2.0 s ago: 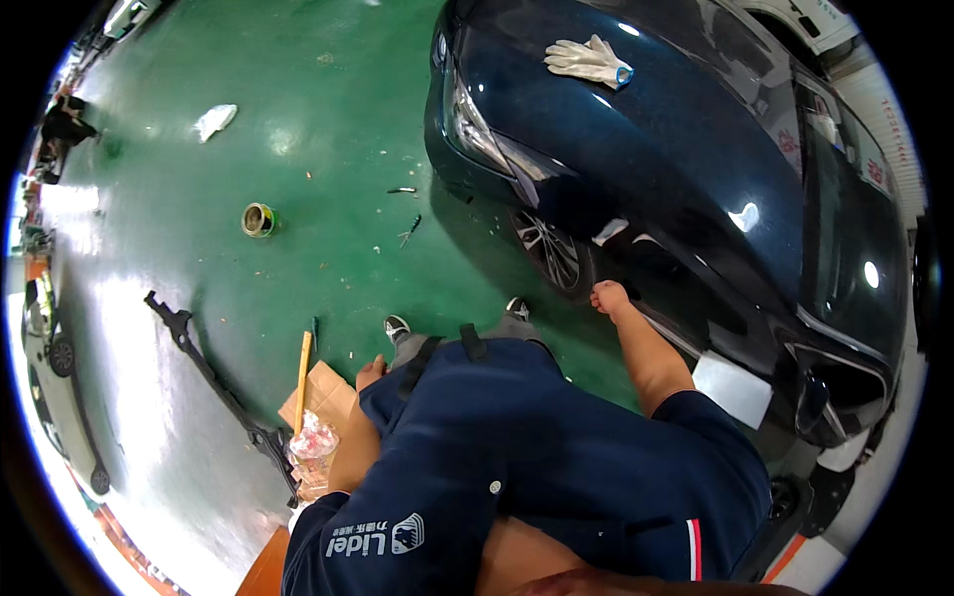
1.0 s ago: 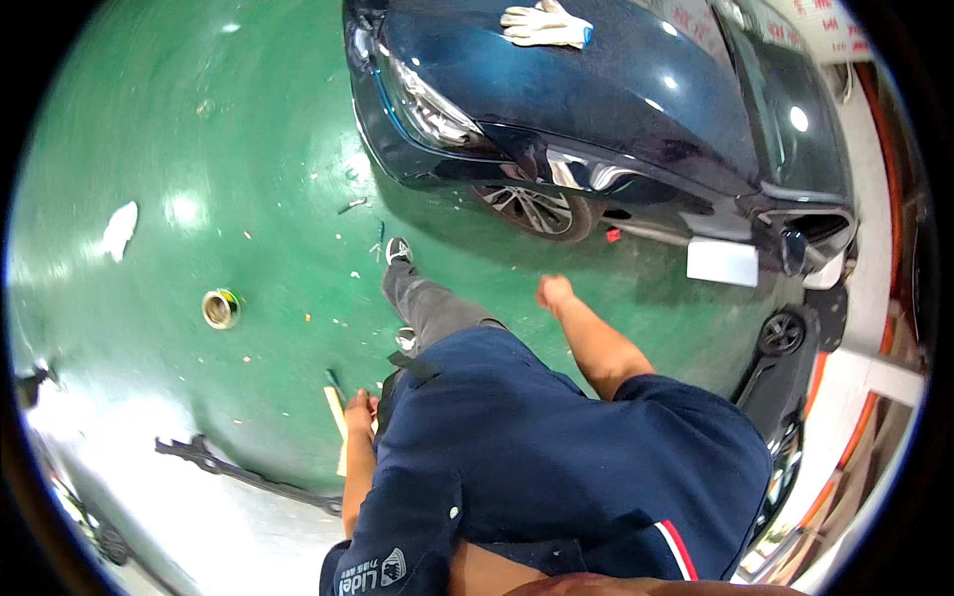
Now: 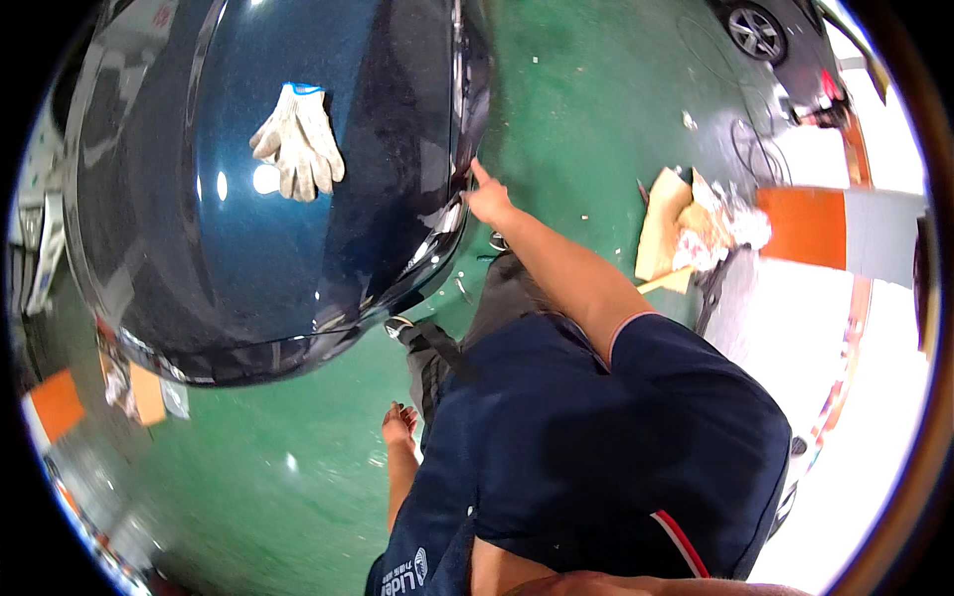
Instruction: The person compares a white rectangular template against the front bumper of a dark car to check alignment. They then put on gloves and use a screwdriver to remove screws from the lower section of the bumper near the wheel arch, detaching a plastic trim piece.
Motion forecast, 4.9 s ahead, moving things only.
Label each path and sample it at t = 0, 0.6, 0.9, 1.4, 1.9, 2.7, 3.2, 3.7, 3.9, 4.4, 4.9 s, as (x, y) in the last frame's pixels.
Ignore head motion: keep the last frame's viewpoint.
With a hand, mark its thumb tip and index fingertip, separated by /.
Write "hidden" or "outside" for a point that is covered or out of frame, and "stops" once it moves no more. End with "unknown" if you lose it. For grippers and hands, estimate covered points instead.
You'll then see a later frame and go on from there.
left hand: (391, 401)/(401, 403) (337, 382)/(339, 383) (328, 398)/(332, 396) (321, 368)/(320, 371) (422, 104)/(412, 68) (428, 87)/(420, 48) (420, 80)/(415, 46) stops
right hand: (466, 195)/(477, 161) (535, 380)/(537, 379) (498, 400)/(493, 398) (490, 446)/(489, 451) (489, 323)/(497, 322) (444, 184)/(463, 166) (466, 150)/(477, 135) (455, 162)/(472, 145) (454, 168)/(471, 149) (450, 182)/(465, 161) (453, 182)/(464, 159)

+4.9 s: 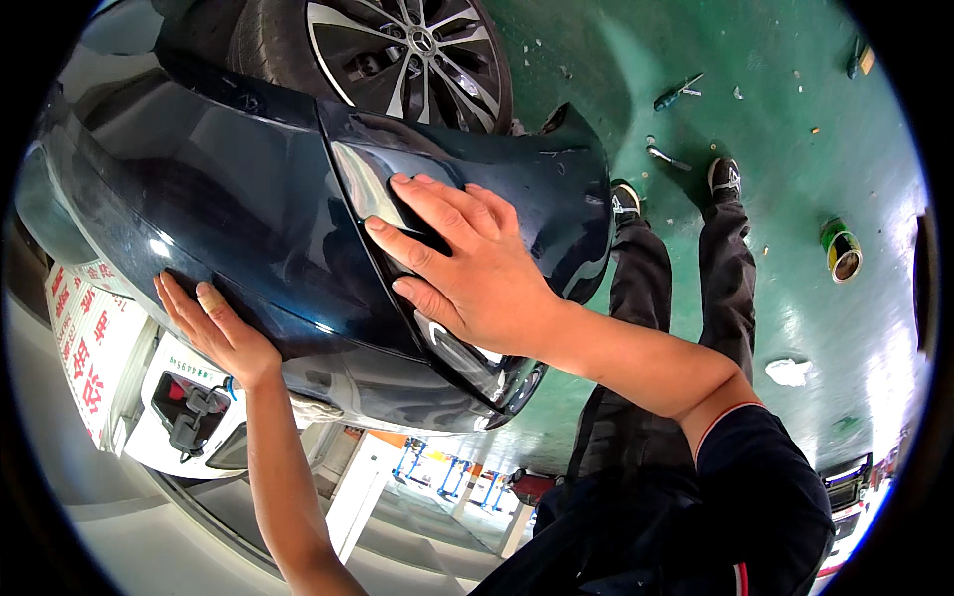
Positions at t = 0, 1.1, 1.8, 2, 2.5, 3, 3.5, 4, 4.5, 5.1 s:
white work glove with blue cuff: (309, 410) (309, 410) (309, 410) (309, 410) (309, 410) (309, 410) (299, 408) (892, 424) (824, 446) (808, 383)
white work glove with blue cuff: (285, 382) (285, 382) (285, 382) (285, 382) (285, 382) (285, 382) (323, 356) hidden (781, 421) (781, 421)
left hand: (198, 291)/(162, 273) (198, 294)/(164, 274) (210, 286)/(166, 272) (212, 283)/(169, 273) (214, 277)/(166, 270) (221, 257)/(178, 256) (308, 364)/(308, 364) (891, 393)/(882, 380) (830, 423)/(812, 426) (820, 391)/(825, 377)
right hand: (407, 287)/(377, 229) (424, 272)/(389, 225) (380, 220)/(392, 100) (378, 221)/(390, 100) (659, 232)/(671, 198) (873, 131)/(870, 132) unknown

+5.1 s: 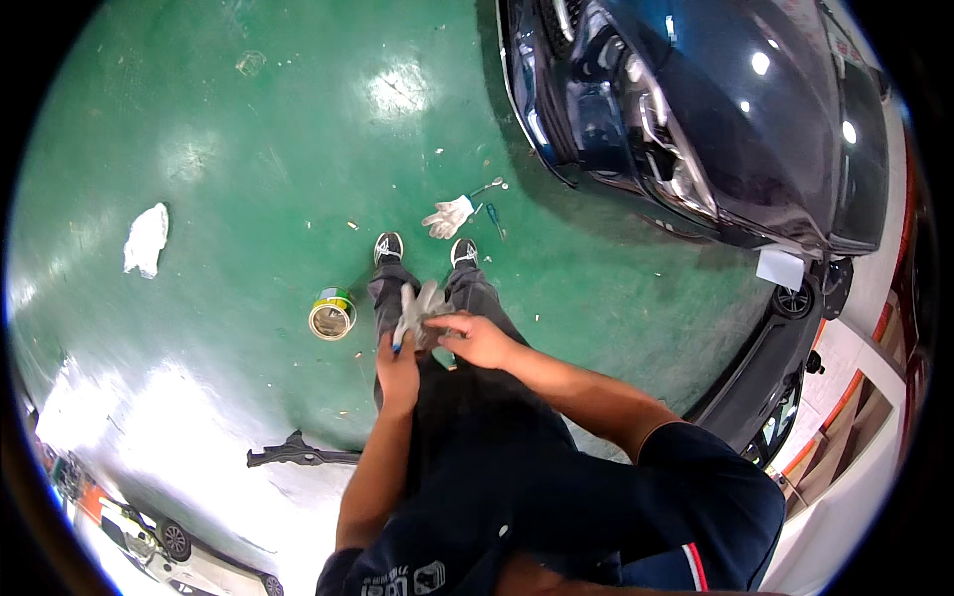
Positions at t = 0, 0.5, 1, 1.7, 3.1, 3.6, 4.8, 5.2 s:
white work glove with blue cuff: (419, 316) (436, 364) (406, 308) outside hidden hidden hidden hidden
white work glove with blue cuff: (449, 216) (446, 221) (494, 229) outside hidden hidden hidden hidden
left hand: (410, 334)/(410, 333) (435, 381)/(429, 379) (399, 318)/(386, 314) (361, 12)/outside unknown
right hand: (445, 342)/(435, 323) (461, 220)/(465, 215) (500, 241)/(499, 239) outside unknown

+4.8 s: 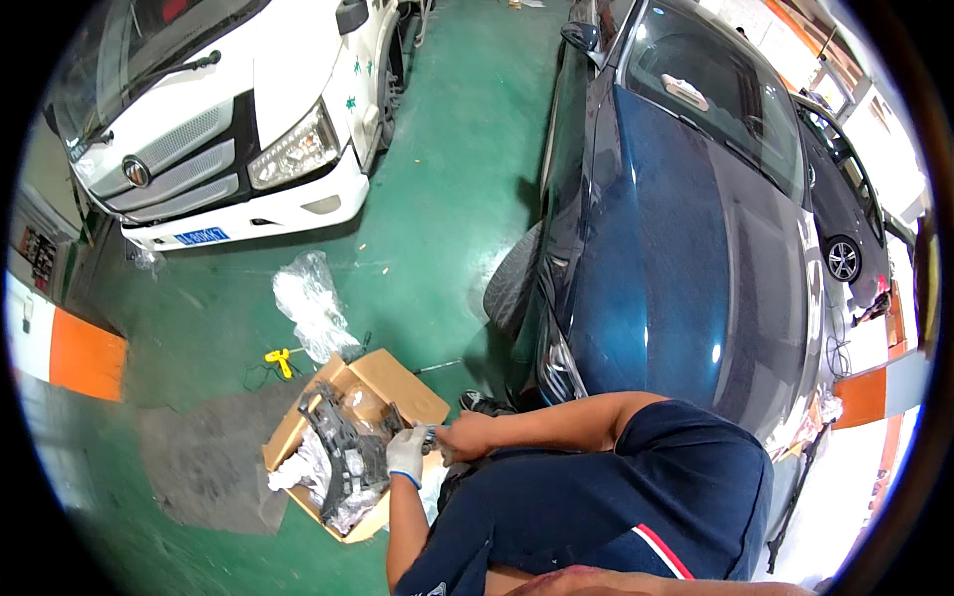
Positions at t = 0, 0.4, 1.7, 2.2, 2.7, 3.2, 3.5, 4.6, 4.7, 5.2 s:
white work glove with blue cuff: (432, 441) (430, 388) hidden hidden hidden hidden hidden hidden hidden hidden
long socket screwdriver with dark handle: (437, 367) (437, 367) (437, 367) (442, 382) (496, 456) (611, 491) (704, 549) (773, 528) (787, 519) (833, 464)
left hand: (427, 426)/(431, 434) (459, 418)/(451, 423) (496, 446)/(504, 450) (498, 451)/(506, 454) (495, 465)/(495, 439) (611, 508)/(595, 520) (707, 564)/(694, 570) (723, 494)/(716, 495) (715, 502)/(704, 512) (784, 461)/(776, 461)
right hand: (458, 459)/(446, 440) (432, 376)/(416, 381) (464, 384)/(468, 382) (458, 393)/(462, 389) (501, 471)/(508, 478) (597, 529)/(596, 515) (668, 571)/(670, 560) (765, 549)/(762, 548) (779, 541)/(776, 540) (822, 479)/(820, 479)

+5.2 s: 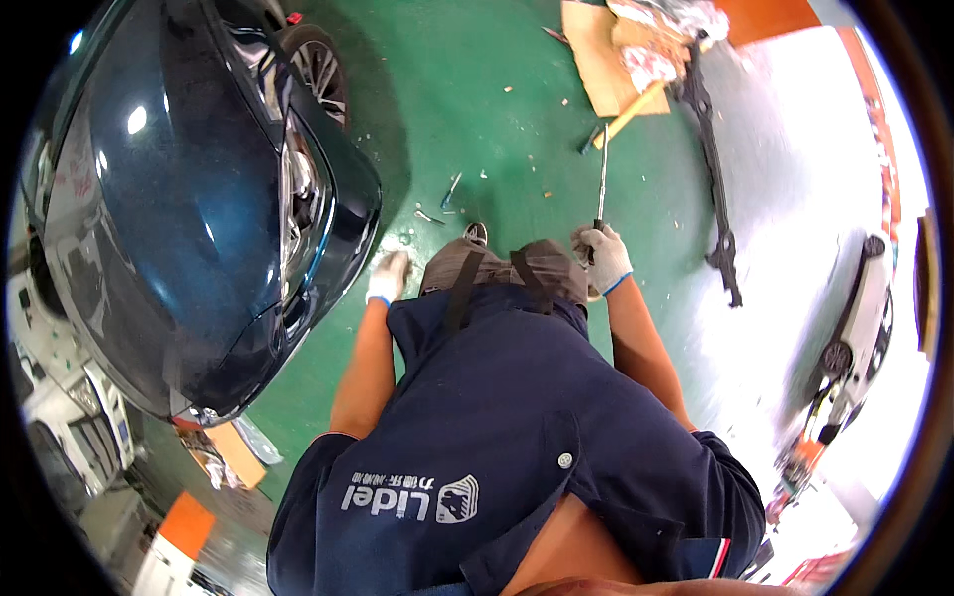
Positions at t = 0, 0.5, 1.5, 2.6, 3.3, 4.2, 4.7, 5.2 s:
long socket screwdriver with dark handle: (602, 185) (498, 38) (394, 61) hidden (383, 116) (397, 119) (365, 96) (345, 98)
left hand: (405, 254)/(405, 253) (439, 305)/(431, 308) (516, 127)/(524, 127) (454, 228)/(457, 228) (455, 203)/(455, 220) (407, 157)/(408, 170) (366, 125)/(363, 143) (339, 107)/(326, 126)
right hand: (586, 234)/(580, 232) (544, 84)/(540, 84) (407, 42)/(410, 40) (389, 124)/(389, 124) (384, 107)/(384, 110) (391, 90)/(391, 104) (369, 71)/(374, 85) (371, 84)/(371, 95)

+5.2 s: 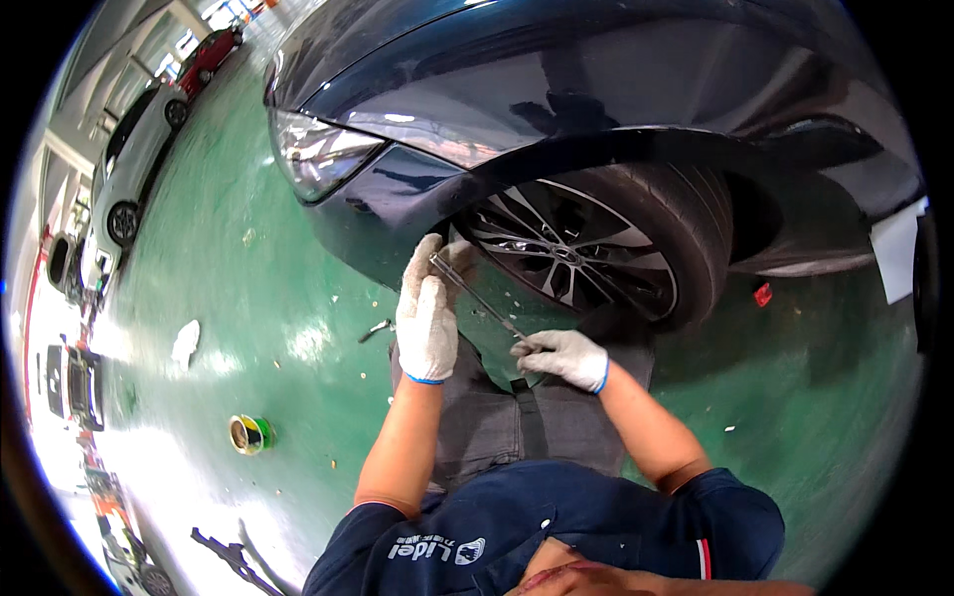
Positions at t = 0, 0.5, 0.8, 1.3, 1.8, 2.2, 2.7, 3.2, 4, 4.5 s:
long socket screwdriver with dark handle: (481, 302) (522, 290) (540, 285) (537, 283) (537, 288) (533, 297) (523, 287) (513, 292) (479, 282) (470, 259)
left hand: (435, 277)/(430, 241) (463, 290)/(420, 258) (467, 283)/(424, 253) (495, 254)/(425, 236) (494, 262)/(423, 243) (480, 244)/(427, 236) (458, 246)/(437, 235) (466, 248)/(442, 228) (493, 198)/(482, 197) (457, 226)/(451, 201)
right hand: (528, 363)/(519, 352) (557, 346)/(550, 337) (568, 350)/(559, 340) (571, 350)/(562, 341) (570, 348)/(561, 337) (571, 353)/(559, 344) (568, 354)/(555, 343) (569, 357)/(553, 351) (545, 340)/(532, 332) (496, 295)/(484, 290)

